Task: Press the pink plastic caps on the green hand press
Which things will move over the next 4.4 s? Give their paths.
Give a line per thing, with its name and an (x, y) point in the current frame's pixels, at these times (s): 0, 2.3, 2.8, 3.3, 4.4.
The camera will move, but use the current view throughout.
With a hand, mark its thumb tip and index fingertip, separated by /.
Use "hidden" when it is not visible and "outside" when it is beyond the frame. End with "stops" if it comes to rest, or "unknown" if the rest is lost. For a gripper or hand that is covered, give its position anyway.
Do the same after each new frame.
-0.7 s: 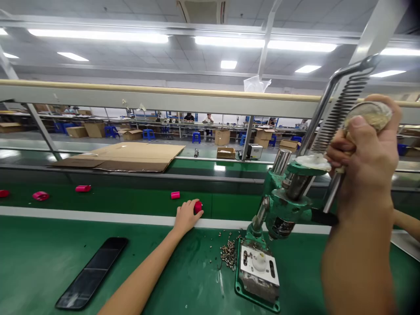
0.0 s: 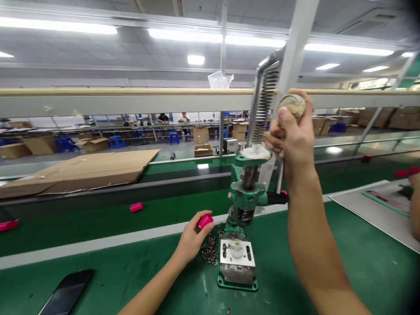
pink plastic cap: (205, 221) (240, 241) (239, 237) (231, 234) (223, 218)
metal press lever with taped handle: (283, 153) hidden (271, 216) (275, 202) (288, 152)
left hand: (212, 223)/(211, 212) (247, 254)/(246, 241) (249, 249)/(250, 233) (236, 239)/(235, 227) (229, 219)/(226, 207)

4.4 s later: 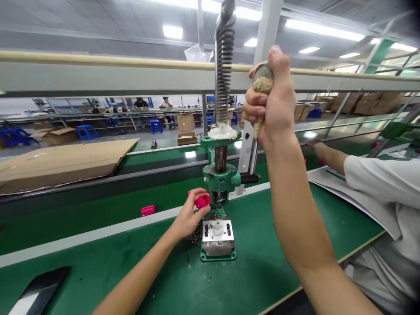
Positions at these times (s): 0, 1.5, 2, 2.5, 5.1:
pink plastic cap: (203, 201) hidden hidden (217, 216) outside
metal press lever with taped handle: (257, 131) hidden hidden (265, 241) hidden

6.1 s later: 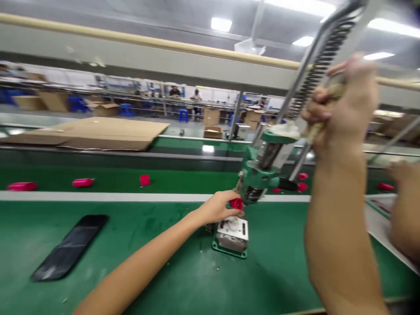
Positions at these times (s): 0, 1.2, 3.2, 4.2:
pink plastic cap: (236, 204) (241, 215) (230, 214) (228, 201)
left hand: (245, 214)/(241, 206) (250, 223)/(249, 219) (234, 217)/(233, 212) (229, 203)/(229, 197)
right hand: (370, 49)/(340, 70) (359, 52)/(335, 71) (367, 40)/(335, 71) outside/(331, 74)

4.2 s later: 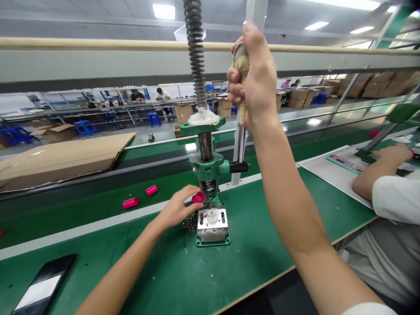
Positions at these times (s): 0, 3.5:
pink plastic cap: (199, 198) (193, 191)
left hand: (201, 199)/(202, 193) (197, 195)/(197, 181)

